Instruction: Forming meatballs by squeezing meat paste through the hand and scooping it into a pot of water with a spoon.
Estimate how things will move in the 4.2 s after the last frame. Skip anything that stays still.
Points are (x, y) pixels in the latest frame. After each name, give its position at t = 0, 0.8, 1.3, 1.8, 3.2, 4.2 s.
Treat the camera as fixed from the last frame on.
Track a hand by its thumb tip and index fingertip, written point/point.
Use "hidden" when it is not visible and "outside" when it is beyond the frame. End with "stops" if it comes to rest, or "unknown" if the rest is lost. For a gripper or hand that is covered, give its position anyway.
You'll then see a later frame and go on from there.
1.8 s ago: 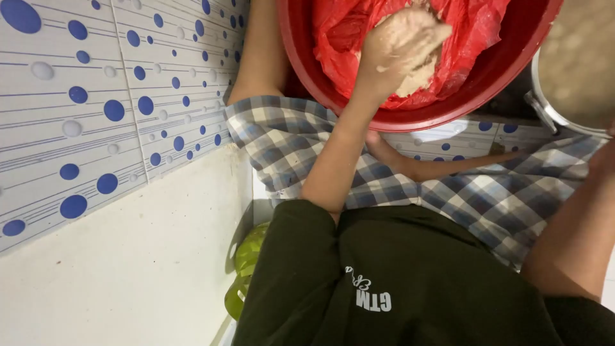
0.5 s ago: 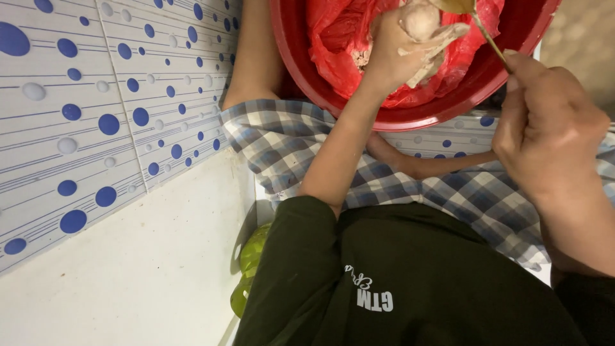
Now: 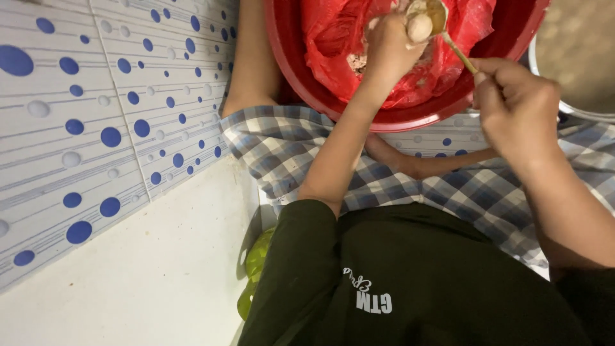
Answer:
gold metal spoon: (452, 44) outside (576, 46) (449, 84) hidden hidden
handful of meat paste: (413, 31) (404, 37) (415, 46) (428, 50) (385, 53) (397, 54)
pale meatball: (419, 28) (611, 36) hidden hidden hidden hidden
left hand: (428, 41)/(420, 26) (411, 47)/(410, 43) (440, 36)/(420, 44) (445, 50)/(447, 26) (397, 27)/(392, 27) (424, 42)/(417, 27)
right hand: (486, 76)/(469, 64) outside (599, 89)/(584, 101) (475, 106)/(459, 99) outside outside

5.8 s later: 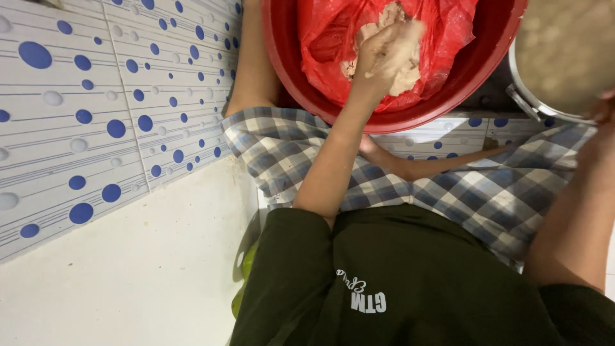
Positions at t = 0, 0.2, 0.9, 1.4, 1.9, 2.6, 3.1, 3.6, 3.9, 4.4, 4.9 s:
gold metal spoon: hidden (557, 37) (430, 50) (472, 58) (591, 19) (430, 113) (434, 133) (465, 81) (462, 84) (461, 82) (456, 81)
handful of meat paste: (402, 60) (402, 54) (406, 57) (396, 44) (402, 48) (399, 71) (382, 69) (392, 73) (412, 63) (404, 70) (403, 69)
pale meatball: hidden hidden (400, 35) (451, 38) hidden hidden hidden hidden hidden hidden hidden
left hand: (419, 34)/(415, 35) (436, 51)/(425, 29) (428, 44)/(421, 37) (405, 45)/(403, 48) (419, 45)/(397, 58) (398, 43)/(397, 36) (386, 51)/(382, 49) (417, 54)/(392, 71) (406, 26)/(413, 60) (424, 60)/(410, 60) (417, 53)/(409, 52)
right hand: (614, 91)/(598, 96) (579, 81)/(574, 68) (470, 85)/(454, 68) (505, 90)/(501, 95) (604, 33)/(594, 20) (459, 131)/(448, 124) (464, 153)/(452, 147) (485, 105)/(477, 99) (480, 110)/(473, 100) (479, 108)/(473, 97) (476, 105)/(469, 96)

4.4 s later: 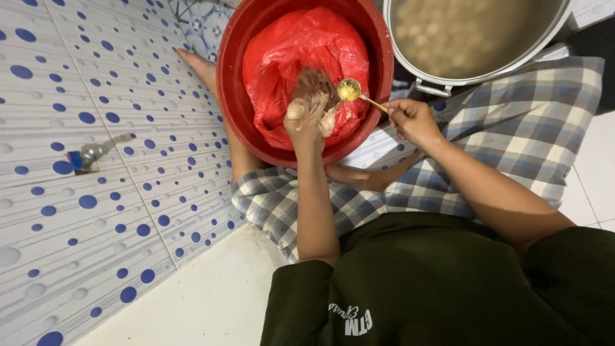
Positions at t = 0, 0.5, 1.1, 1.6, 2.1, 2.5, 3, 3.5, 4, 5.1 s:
gold metal spoon: (367, 99) (366, 100) (366, 100) (366, 99) (361, 86) (342, 82) (313, 100) (344, 105) (504, 18) (353, 121)
handful of meat paste: (310, 113) (312, 113) (318, 114) (320, 109) (326, 110) (313, 115) (331, 114) (327, 106) (326, 108) (315, 113)
pale meatball: hidden hidden hidden hidden (313, 98) (304, 106) (316, 100) (322, 105) (481, 17) hidden
left hand: (320, 101)/(311, 105) (314, 98)/(310, 100) (332, 102)/(318, 99) (335, 99)/(327, 91) (327, 97)/(322, 89) (330, 102)/(315, 87) (340, 96)/(335, 89) (334, 108)/(333, 105) (333, 101)/(323, 115) (343, 113)/(336, 103)
right hand: (392, 110)/(383, 105) (391, 109)/(383, 105) (390, 110)/(382, 106) (388, 108)/(380, 107) (388, 99)/(380, 96) (379, 98)/(369, 91) (357, 112)/(336, 108) (372, 110)/(364, 111) (526, 31)/(515, 23) (372, 123)/(363, 126)

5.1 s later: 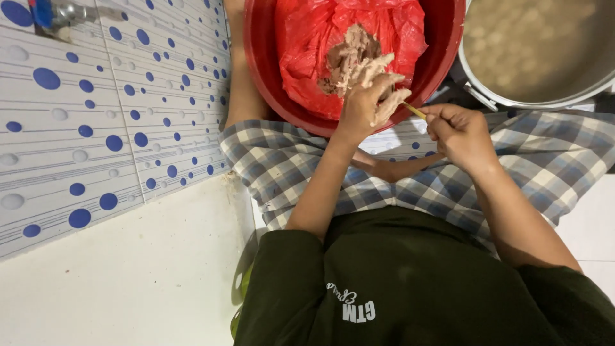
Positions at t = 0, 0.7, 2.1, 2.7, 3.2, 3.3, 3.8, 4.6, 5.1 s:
gold metal spoon: (409, 107) (401, 44) (393, 42) (392, 41) (392, 41) (393, 41) (409, 35) (378, 59) (413, 68)
handful of meat paste: (373, 83) (327, 62) (300, 72) (334, 74) (340, 67) (344, 69) (351, 70) (367, 73) (362, 68)
pale meatball: hidden hidden hidden (324, 70) (334, 66) (338, 67) (347, 64) (360, 59) (390, 54)
left hand: (405, 94)/(400, 80) (348, 53)/(332, 53) (309, 61)/(313, 67) (350, 69)/(345, 64) (363, 59)/(357, 54) (369, 62)/(360, 55) (365, 63)/(364, 56) (384, 64)/(377, 56) (364, 65)/(366, 71)
right hand: (430, 116)/(417, 115) (421, 71)/(415, 63) (404, 65)/(400, 53) (403, 64)/(399, 52) (404, 64)/(400, 52) (403, 64)/(400, 52) (419, 62)/(415, 52) (413, 89)/(401, 77) (442, 92)/(435, 91)

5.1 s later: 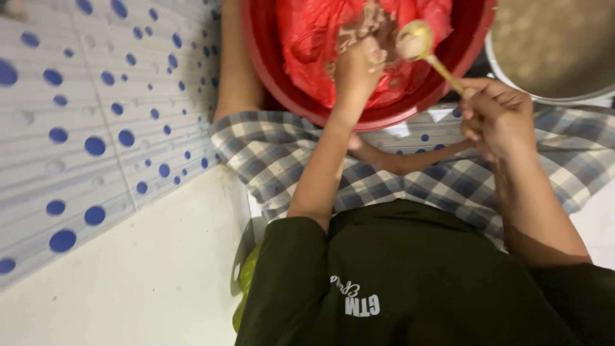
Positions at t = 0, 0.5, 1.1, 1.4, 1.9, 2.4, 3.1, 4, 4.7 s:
gold metal spoon: (435, 63) (561, 22) (411, 109) (422, 108) (439, 63) (417, 27) (413, 25) (415, 26) (433, 32)
handful of meat paste: (373, 56) (375, 58) (385, 69) (397, 84) (356, 75) (353, 72) (356, 69) (375, 67) (377, 63)
pale meatball: (410, 45) (538, 9) hidden hidden hidden hidden hidden hidden hidden
pale meatball: hidden hidden hidden hidden hidden (349, 62) (347, 61) (367, 59) (375, 57)
left hand: (374, 53)/(377, 59) (389, 52)/(369, 69) (409, 70)/(399, 57) (419, 84)/(422, 81) (359, 52)/(352, 55) (364, 61)/(358, 54) (380, 65)/(373, 55) (399, 62)/(393, 60) (412, 62)/(399, 47)
right hand: (466, 92)/(459, 91) (571, 48)/(563, 33) (446, 127)/(434, 120) (457, 124)/(447, 119) (460, 92)/(451, 80) (427, 61)/(422, 44) (428, 63)/(425, 44) (429, 59)/(425, 43) (461, 72)/(451, 56)

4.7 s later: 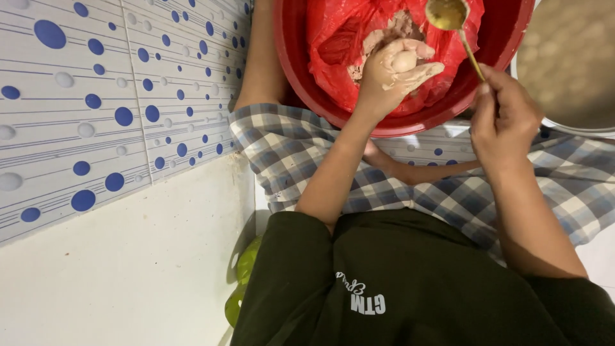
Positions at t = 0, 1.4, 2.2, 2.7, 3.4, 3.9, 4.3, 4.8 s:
gold metal spoon: (465, 42) outside outside (429, 118) (417, 125) (445, 103) (522, 73) (526, 68)
handful of meat paste: (406, 67) (396, 70) (396, 66) (411, 80) (388, 88) (377, 87) (387, 76) (422, 82)
pale meatball: (404, 62) (611, 45) hidden hidden hidden hidden hidden hidden
pale meatball: hidden hidden hidden hidden hidden hidden (379, 68) (399, 70)
left hand: (440, 69)/(429, 54) (411, 68)/(394, 81) (422, 65)/(410, 65) (432, 75)/(440, 59) (374, 41)/(398, 51) (383, 52)/(385, 60) (412, 73)/(398, 63) (433, 57)/(421, 85)
right hand: (488, 85)/(480, 68) outside outside (460, 136)/(448, 129) (421, 162)/(430, 137) (471, 139)/(463, 120) (530, 106)/(524, 96) (530, 102)/(526, 91)

